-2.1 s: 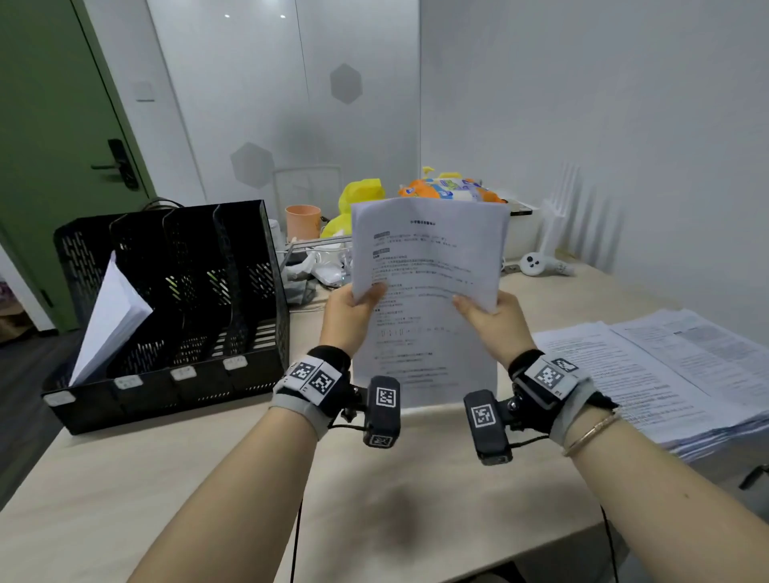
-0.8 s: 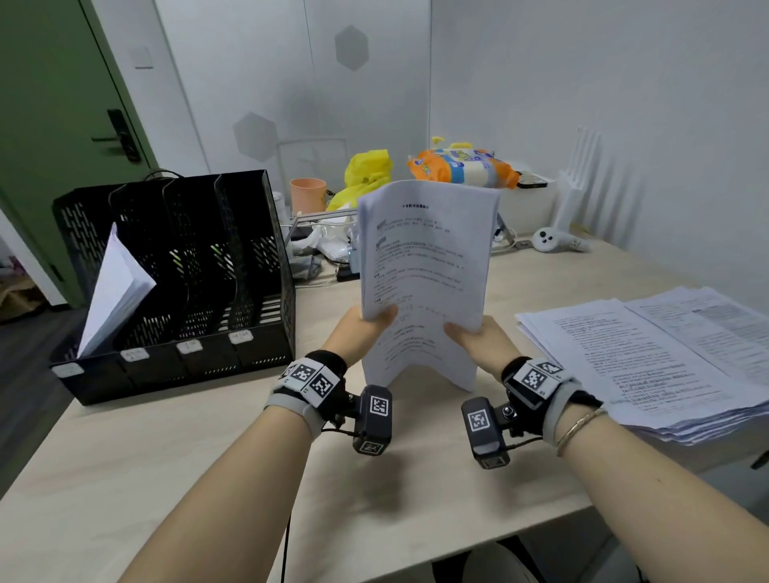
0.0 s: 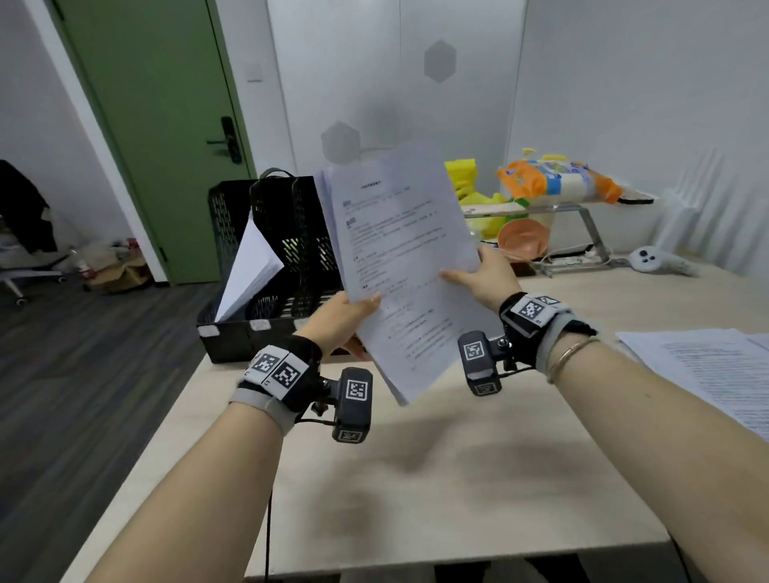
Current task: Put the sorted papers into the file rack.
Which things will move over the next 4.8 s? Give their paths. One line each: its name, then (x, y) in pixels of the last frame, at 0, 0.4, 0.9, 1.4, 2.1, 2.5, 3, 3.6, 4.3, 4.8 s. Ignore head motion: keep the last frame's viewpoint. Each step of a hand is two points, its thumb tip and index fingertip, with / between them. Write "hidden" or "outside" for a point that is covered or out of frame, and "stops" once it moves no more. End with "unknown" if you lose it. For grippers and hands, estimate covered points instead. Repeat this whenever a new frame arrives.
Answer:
stack of printed papers with a title: (402, 270) (287, 226) (248, 200) (291, 200) (301, 235) (292, 247) (292, 263) stops
stack of densely printed papers: (715, 375) (715, 375) (715, 375) (715, 375) (715, 375) (715, 375) (715, 375) (715, 375) outside (766, 372)
left hand: (381, 294)/(387, 302) (275, 254)/(285, 264) (241, 230)/(248, 254) (266, 252)/(261, 261) (272, 298)/(273, 292) (288, 294)/(276, 265) (357, 278)/(348, 251) (565, 311)/(565, 307) (731, 428)/(734, 423) (678, 371)/(641, 375)
right hand: (439, 274)/(452, 253) (327, 286)/(345, 270) (273, 273)/(276, 256) (271, 286)/(270, 265) (289, 233)/(305, 262) (286, 272)/(294, 292) (360, 265)/(368, 280) (586, 311)/(579, 307) outside outside/(757, 409)

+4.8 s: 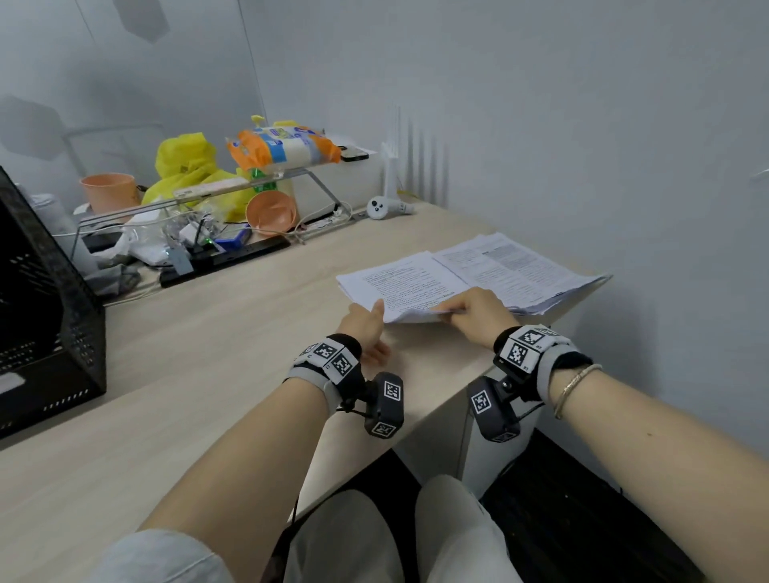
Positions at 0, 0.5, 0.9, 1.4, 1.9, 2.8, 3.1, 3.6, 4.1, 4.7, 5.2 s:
stack of densely printed papers: (405, 287) (411, 295) (391, 294) (266, 313) (143, 295) (142, 275) (132, 278) (131, 244) (160, 275) (143, 278) (139, 292)
stack of two-column printed papers: (514, 270) (500, 266) (492, 272) (394, 279) (343, 290) (366, 283) stops
left hand: (381, 302)/(366, 314) (380, 326)/(390, 323) (356, 325)/(364, 321) (228, 344)/(234, 337) (79, 354)/(109, 321) (81, 337)/(37, 292) (110, 334)/(87, 317) (124, 300)/(132, 283) (137, 294)/(142, 289) (90, 257)/(84, 264) (62, 264)/outside
right hand: (443, 315)/(429, 313) (515, 314)/(494, 260) (510, 305)/(488, 307) (402, 305)/(388, 308) (337, 327)/(320, 325) (224, 293)/(232, 270) (208, 283)/(212, 273) (210, 274)/(202, 269) (209, 266)/(213, 267) (203, 260)/(211, 248) (210, 268)/(218, 236)

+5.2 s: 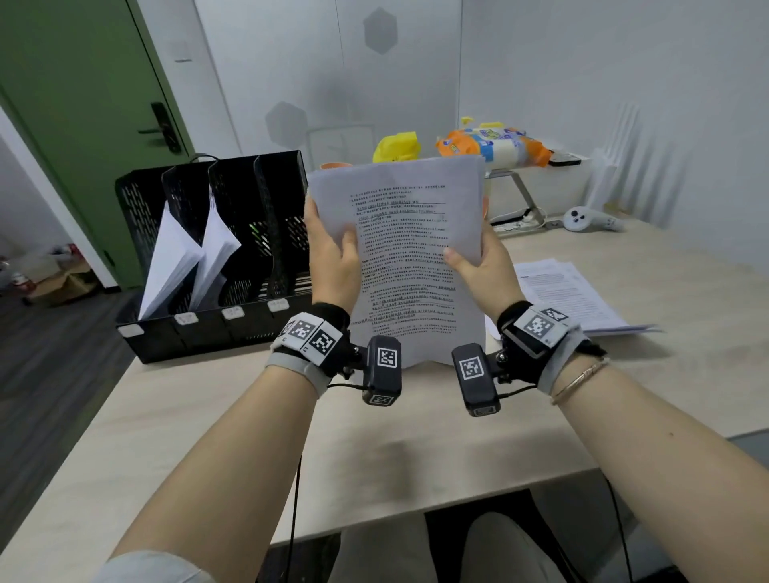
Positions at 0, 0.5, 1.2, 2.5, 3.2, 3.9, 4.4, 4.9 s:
stack of densely printed papers: (404, 258) (412, 284) (403, 290) (373, 298) (373, 315) (382, 296) (383, 303) (378, 296)
left hand: (349, 227)/(308, 192) (354, 231)/(310, 196) (355, 223)/(343, 238) (281, 295)/(268, 283) (276, 308)/(247, 255) (307, 280)/(272, 231) (340, 235)/(340, 244) (306, 245)/(313, 252)
right hand: (446, 250)/(456, 223) (465, 237)/(472, 223) (402, 230)/(402, 220) (441, 291)/(444, 279) (440, 316)/(442, 302) (446, 286)/(448, 286) (437, 239)/(454, 243) (431, 239)/(431, 254)

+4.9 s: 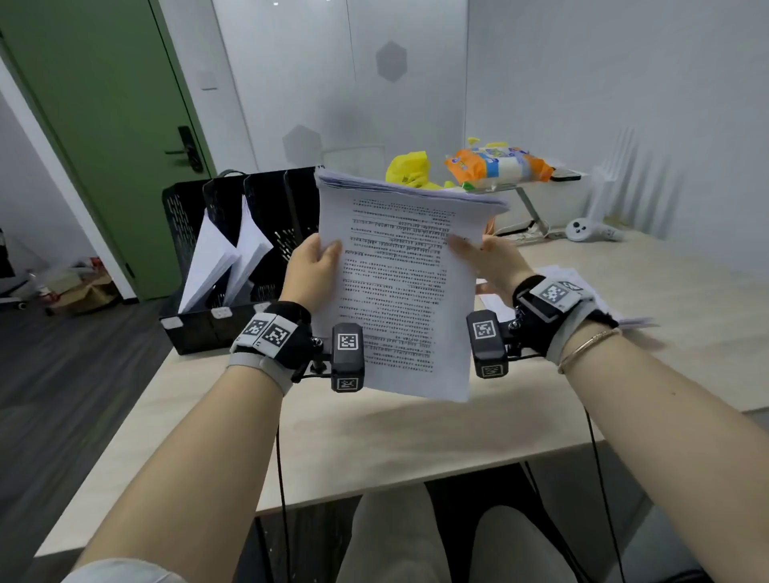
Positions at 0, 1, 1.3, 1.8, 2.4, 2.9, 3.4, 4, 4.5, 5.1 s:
stack of densely printed papers: (399, 286) (398, 267) (403, 249) (403, 268) (413, 263) (410, 273) (378, 289) (345, 317) (348, 262) (333, 229)
left hand: (337, 241)/(343, 248) (376, 263)/(363, 257) (361, 241)/(358, 244) (375, 262)/(353, 265) (382, 269)/(375, 265) (386, 297)/(388, 297) (348, 291)/(354, 295) (317, 288)/(299, 292) (293, 251)/(234, 237) (319, 251)/(320, 272)
right hand: (446, 236)/(446, 250) (419, 276)/(419, 266) (437, 260)/(433, 262) (429, 296)/(426, 287) (447, 286)/(448, 282) (446, 287)/(449, 276) (422, 254)/(451, 213) (371, 229)/(380, 238) (421, 223)/(426, 229) (416, 226)/(413, 226)

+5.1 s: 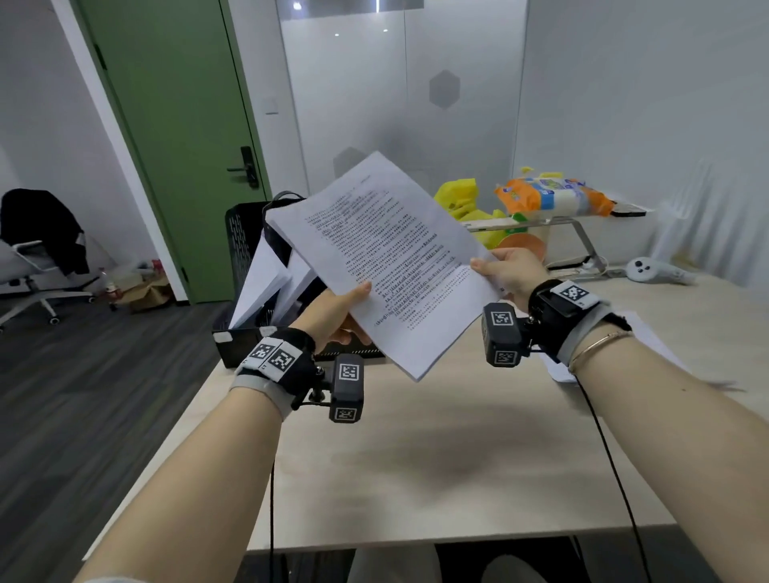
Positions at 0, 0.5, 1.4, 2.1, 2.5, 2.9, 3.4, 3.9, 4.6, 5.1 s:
stack of densely printed papers: (387, 262) (328, 239) (310, 214) (347, 226) (338, 244) (338, 257) (341, 270) stops
stack of two-column printed papers: (637, 339) (637, 339) (637, 339) (637, 339) (637, 339) (637, 339) (637, 339) (637, 339) (607, 347) (610, 353)
left hand: (371, 283)/(370, 303) (318, 269)/(323, 279) (296, 244)/(298, 260) (316, 286)/(314, 279) (338, 287)/(323, 290) (330, 302)/(323, 293) (383, 286)/(376, 247) (498, 296)/(492, 287) (575, 370)/(557, 354) (551, 383)/(555, 355)
right hand: (470, 262)/(467, 262) (395, 275)/(413, 251) (315, 279)/(316, 263) (321, 257)/(330, 264) (342, 274)/(340, 281) (332, 289)/(342, 291) (397, 294)/(413, 255) (554, 310)/(552, 295) (676, 392)/(711, 393) (666, 389)/(675, 390)

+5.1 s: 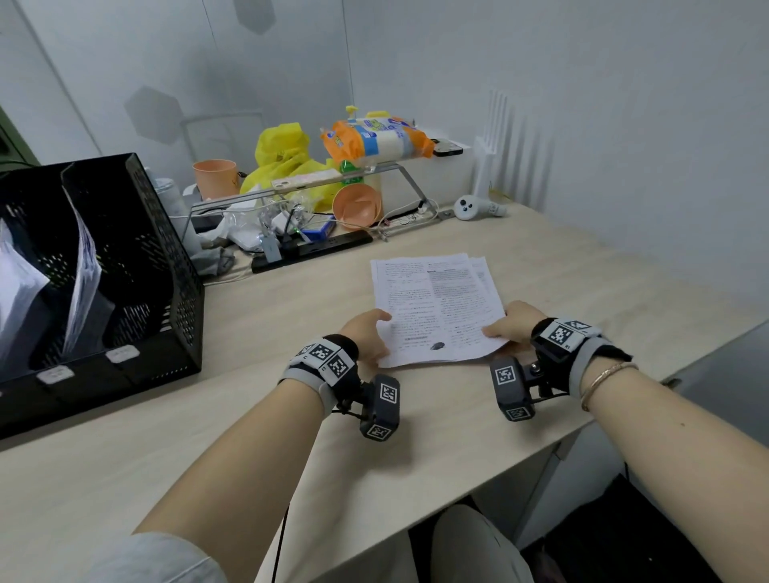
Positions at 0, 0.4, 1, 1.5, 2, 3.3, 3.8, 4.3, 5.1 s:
stack of two-column printed papers: (436, 308) (394, 338) (340, 264) (330, 222) (339, 266) (349, 263) (343, 257) (344, 244) (349, 252)
left hand: (386, 353)/(389, 320) (327, 388)/(347, 362) (290, 315)/(291, 311) (286, 292)/(276, 273) (307, 280)/(279, 269) (277, 259)/(276, 264) (273, 257)/(254, 249) (285, 269)/(264, 257) (298, 296)/(296, 285)
right hand: (484, 331)/(493, 328) (438, 345)/(438, 335) (402, 286)/(393, 267) (371, 282)/(366, 271) (354, 289)/(362, 271) (409, 257)/(396, 244) (406, 248)/(395, 246) (406, 259)/(393, 243) (408, 296)/(402, 284)

